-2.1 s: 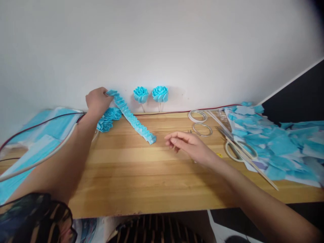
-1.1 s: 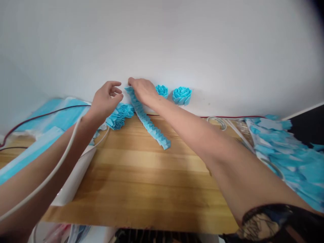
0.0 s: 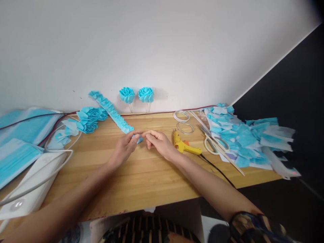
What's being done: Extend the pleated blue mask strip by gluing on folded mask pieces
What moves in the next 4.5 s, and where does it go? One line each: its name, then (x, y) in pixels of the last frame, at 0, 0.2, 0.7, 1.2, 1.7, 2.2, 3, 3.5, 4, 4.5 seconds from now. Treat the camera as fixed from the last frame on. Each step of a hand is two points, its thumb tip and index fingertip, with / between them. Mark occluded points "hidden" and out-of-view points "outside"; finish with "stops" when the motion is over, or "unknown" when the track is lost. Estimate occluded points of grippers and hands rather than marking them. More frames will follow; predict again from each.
right hand: (145, 133)/(142, 139) (148, 134)/(140, 134) (158, 124)/(145, 129) (158, 125)/(144, 129) (145, 143)/(138, 141) (153, 143)/(147, 146) (146, 139)/(138, 135) (148, 136)/(141, 133) (148, 140)/(141, 140) (148, 140)/(142, 138)

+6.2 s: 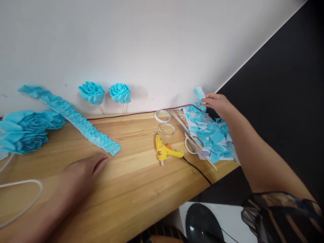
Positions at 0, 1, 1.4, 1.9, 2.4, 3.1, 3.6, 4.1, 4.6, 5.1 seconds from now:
small blue and white mask piece: (199, 93) (107, 162) (115, 157) (118, 151) (112, 157) (106, 151) (110, 151) (110, 150) (110, 153) (111, 150)
left hand: (107, 160)/(106, 164) (114, 163)/(113, 172) (116, 166)/(115, 167) (110, 157)/(111, 155) (104, 153)/(115, 155) (99, 149)/(106, 146) (100, 150)/(109, 149) (110, 158)/(107, 142) (110, 160)/(108, 143) (110, 159)/(114, 156)
right hand: (201, 101)/(202, 102) (109, 163)/(110, 161) (117, 153)/(119, 152) (119, 151)/(123, 135) (115, 162)/(105, 159) (120, 156)/(114, 148) (120, 152)/(121, 152) (120, 153)/(121, 151) (117, 157)/(116, 136) (120, 153)/(118, 137)

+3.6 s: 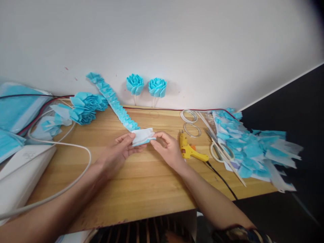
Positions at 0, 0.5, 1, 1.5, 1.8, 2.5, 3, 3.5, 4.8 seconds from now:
yellow hot glue gun: (188, 150) (188, 150) (188, 150) (188, 150) (188, 150) (188, 150) (188, 150) (188, 150) (198, 148)
left hand: (138, 134)/(142, 136) (143, 144)/(139, 129) (142, 145)/(141, 131) (146, 144)/(146, 143) (141, 138)/(140, 141) (144, 143)/(141, 150) (146, 147)/(141, 153) (146, 147)/(141, 151) (144, 144)/(141, 151)
right hand: (151, 141)/(152, 141) (151, 141)/(152, 140) (148, 144)/(148, 126) (152, 141)/(152, 127) (154, 143)/(152, 127) (147, 148)/(144, 150) (147, 146)/(147, 145) (148, 144)/(147, 136) (195, 151)/(194, 136)

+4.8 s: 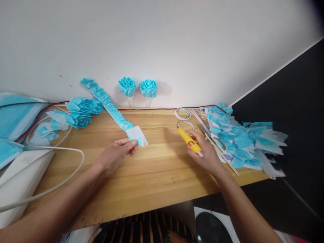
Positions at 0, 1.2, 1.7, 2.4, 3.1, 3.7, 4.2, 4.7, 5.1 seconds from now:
small blue and white mask piece: (137, 136) (139, 140) (135, 134) (136, 135) (138, 135) (139, 138) (141, 137) (143, 144) (141, 146)
yellow hot glue gun: (190, 142) (176, 153) (185, 138) (188, 141) stops
left hand: (138, 142)/(136, 149) (141, 149)/(135, 159) (135, 138)/(131, 152) (137, 139)/(130, 154) (138, 141)/(133, 148) (138, 143)/(132, 149) (138, 143)/(137, 147) (140, 144)/(141, 147) (138, 143)/(137, 149)
right hand: (188, 145)/(186, 131) (169, 159)/(162, 142) (188, 144)/(186, 127) (143, 142)/(136, 121) (141, 143)/(135, 129) (142, 144)/(137, 127) (142, 141)/(137, 127) (141, 139)/(142, 138) (144, 141)/(142, 141)

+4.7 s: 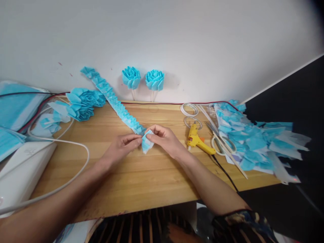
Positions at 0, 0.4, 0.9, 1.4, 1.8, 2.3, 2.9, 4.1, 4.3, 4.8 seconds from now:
small blue and white mask piece: (147, 141) (145, 143) (143, 143) (143, 140) (145, 139) (143, 140) (142, 135) (143, 138) stops
yellow hot glue gun: (195, 140) (195, 140) (195, 140) (195, 140) (195, 140) (195, 140) (197, 139) (175, 140) (174, 140) (172, 143)
left hand: (144, 141)/(144, 143) (142, 139)/(141, 146) (142, 137)/(139, 147) (139, 135)/(138, 142) (140, 137)/(139, 142) (141, 138)/(140, 141) (138, 133)/(136, 140) (139, 133)/(139, 142) stops
right hand: (145, 136)/(146, 135) (148, 137)/(146, 137) (150, 138)/(145, 141) (146, 135)/(144, 127) (144, 140)/(141, 128) (157, 138)/(150, 124) (201, 146)/(200, 127) (172, 138)/(163, 126) (170, 138)/(162, 125) (164, 148)/(163, 125)

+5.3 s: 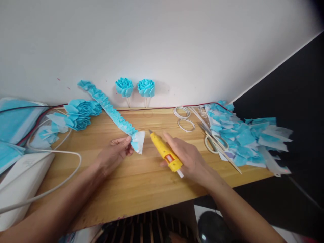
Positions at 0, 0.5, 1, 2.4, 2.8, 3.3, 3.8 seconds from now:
yellow hot glue gun: (167, 153) (197, 143) (197, 147) stops
left hand: (132, 138)/(133, 145) (134, 140)/(135, 146) (138, 143)/(139, 147) (133, 138)/(132, 143) (134, 138)/(133, 145) (134, 139)/(132, 145) (132, 136)/(135, 142)
right hand: (163, 156)/(159, 131) (200, 149)/(195, 132) (150, 145)/(146, 122) (140, 143)/(138, 139) (141, 141)/(140, 143) (143, 135)/(142, 126) (141, 140)/(138, 126)

